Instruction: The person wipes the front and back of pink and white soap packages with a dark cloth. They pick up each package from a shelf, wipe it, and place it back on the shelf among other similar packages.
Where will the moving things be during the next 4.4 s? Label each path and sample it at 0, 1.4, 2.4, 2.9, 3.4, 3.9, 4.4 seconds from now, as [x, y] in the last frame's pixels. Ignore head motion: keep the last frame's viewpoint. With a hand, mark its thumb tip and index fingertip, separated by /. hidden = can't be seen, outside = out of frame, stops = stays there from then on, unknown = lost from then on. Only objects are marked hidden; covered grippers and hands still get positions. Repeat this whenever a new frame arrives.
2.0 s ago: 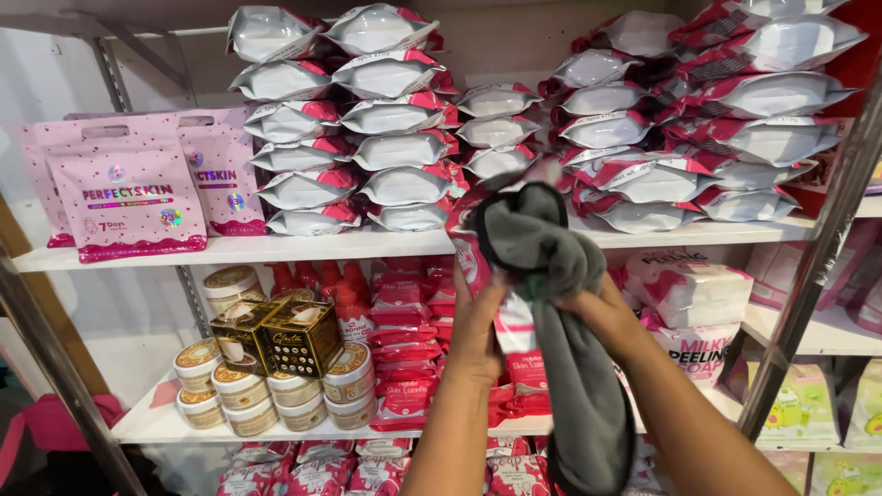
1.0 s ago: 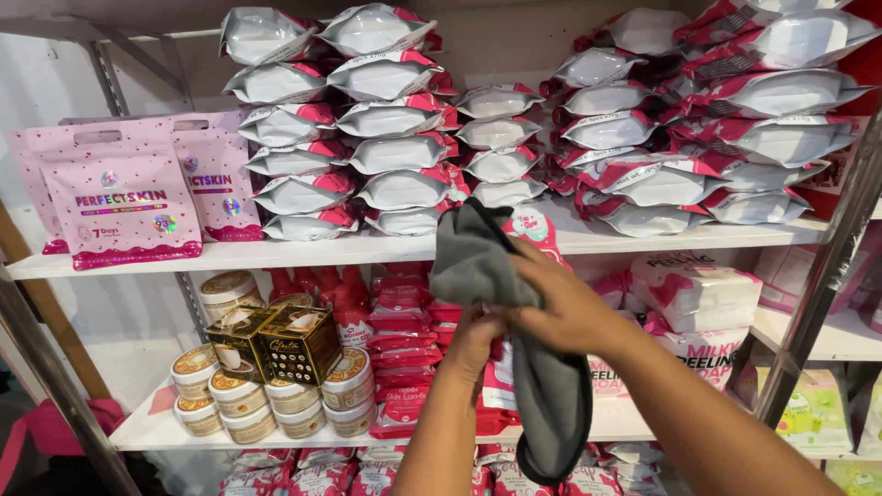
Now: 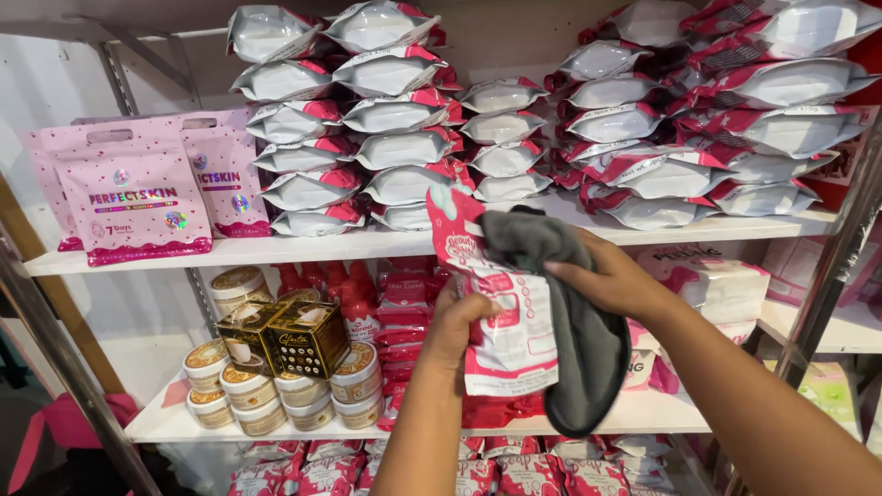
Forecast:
dark grey cloth: [568, 300] [584, 205] [559, 252] [548, 272] stops
pink and white soap package: [496, 303] [436, 263] [535, 200] [566, 176] [551, 191] [543, 163] [529, 158]
left hand: [492, 306]/[498, 274] [433, 288]/[461, 258] [592, 193]/[480, 177] [540, 192]/[524, 177] [530, 213]/[503, 187] [510, 188]/[489, 170] [507, 185]/[467, 169]
right hand: [547, 274]/[540, 245] [561, 192]/[619, 157] [559, 299]/[561, 206] [600, 221]/[605, 175] [589, 194]/[582, 132] [624, 167]/[606, 114] [565, 178]/[570, 157]

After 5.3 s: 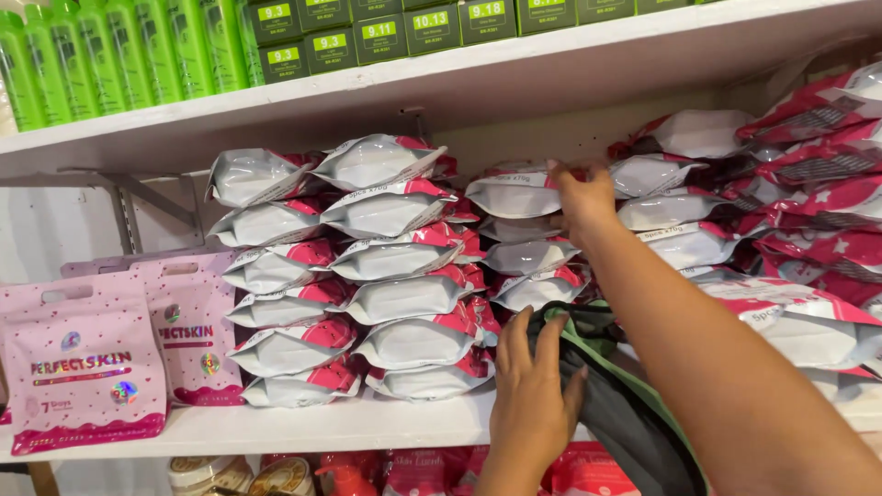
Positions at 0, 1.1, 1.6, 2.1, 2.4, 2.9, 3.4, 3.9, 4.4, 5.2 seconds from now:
dark grey cloth: [613, 393] [613, 393] [613, 393] [613, 393] [613, 393] [613, 393] [576, 395] [606, 401] [872, 356] [820, 348]
pink and white soap package: [526, 190] [514, 186] [511, 184] [511, 182] [512, 185] [508, 185] [518, 179] stops
pink and white soap package: [786, 324] [786, 324] [786, 324] [786, 324] [786, 324] [786, 324] [786, 324] [786, 324] [769, 311] [761, 346]
left hand: [583, 374]/[560, 317] [577, 381]/[540, 318] [565, 379]/[508, 298] [565, 376]/[512, 292] [562, 377]/[513, 293] [563, 375]/[513, 292] [520, 358]/[508, 314] [573, 375]/[569, 330] [720, 272]/[701, 318] [778, 416]/[660, 355]
right hand: [547, 163]/[572, 159] [511, 221]/[532, 180] [491, 238]/[492, 192] [479, 255]/[489, 198] [494, 249]/[492, 206] [497, 250]/[490, 196] [560, 369]/[553, 306] [683, 483]/[682, 411] outside outside

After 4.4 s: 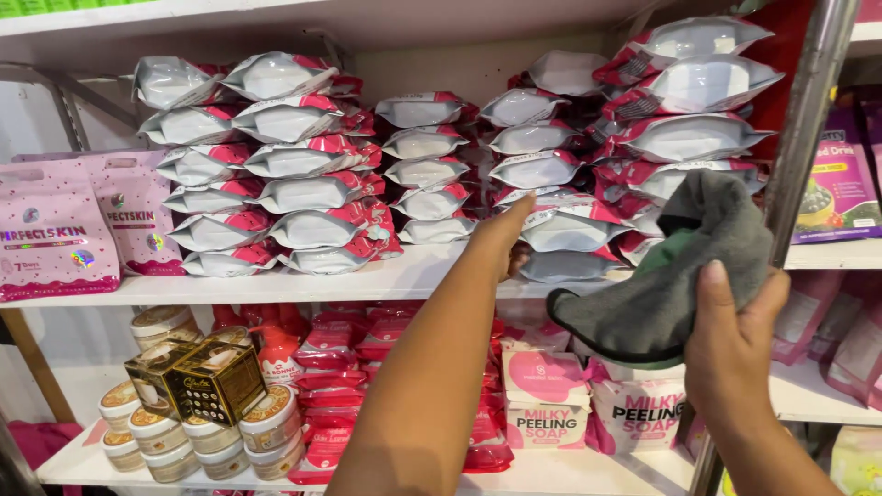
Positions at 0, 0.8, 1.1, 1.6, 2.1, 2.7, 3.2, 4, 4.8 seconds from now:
dark grey cloth: [675, 269] [630, 270] [413, 288] [304, 351] [299, 365] [406, 393] [443, 342] [415, 318] [450, 320]
pink and white soap package: [568, 225] [528, 242] [400, 270] [302, 319] [333, 321] [340, 315] [334, 324] [376, 367] [348, 330]
left hand: [535, 195]/[528, 230] [521, 281]/[474, 249] [422, 306]/[417, 269] [328, 348]/[326, 304] [346, 374]/[334, 329] [310, 354]/[306, 320] [339, 358]/[304, 331] [367, 415]/[340, 340] [351, 374]/[316, 332]
right hand: [718, 269]/[731, 261] [672, 232]/[684, 230] [437, 314]/[461, 246] [375, 359]/[373, 301] [375, 387]/[364, 348] [443, 358]/[429, 348] [448, 352]/[481, 320] [457, 333]/[445, 307] [462, 338]/[470, 301]

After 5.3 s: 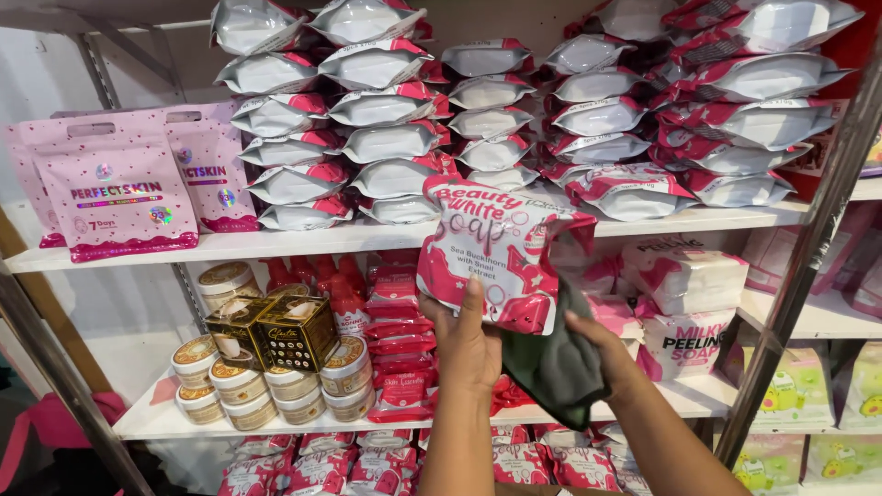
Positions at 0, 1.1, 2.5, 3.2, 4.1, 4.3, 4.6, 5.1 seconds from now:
dark grey cloth: [554, 355] [615, 250] [532, 222] [583, 230] [510, 288] [559, 245] [589, 304] [622, 319]
pink and white soap package: [496, 255] [540, 236] [546, 336] [542, 318] [483, 254] [499, 271] [485, 247] [489, 270]
left hand: [475, 283]/[434, 264] [493, 290]/[450, 266] [514, 238]/[533, 236] [511, 233]/[534, 234] [470, 277]/[489, 267] [469, 279]/[490, 267] [435, 272]/[459, 251] [537, 305]/[507, 282]
right hand: [579, 308]/[561, 308] [600, 221]/[608, 204] [523, 226]/[536, 193] [567, 250]/[562, 210] [515, 317]/[527, 266] [550, 266]/[560, 237] [576, 302]/[573, 290] [578, 322]/[585, 307]

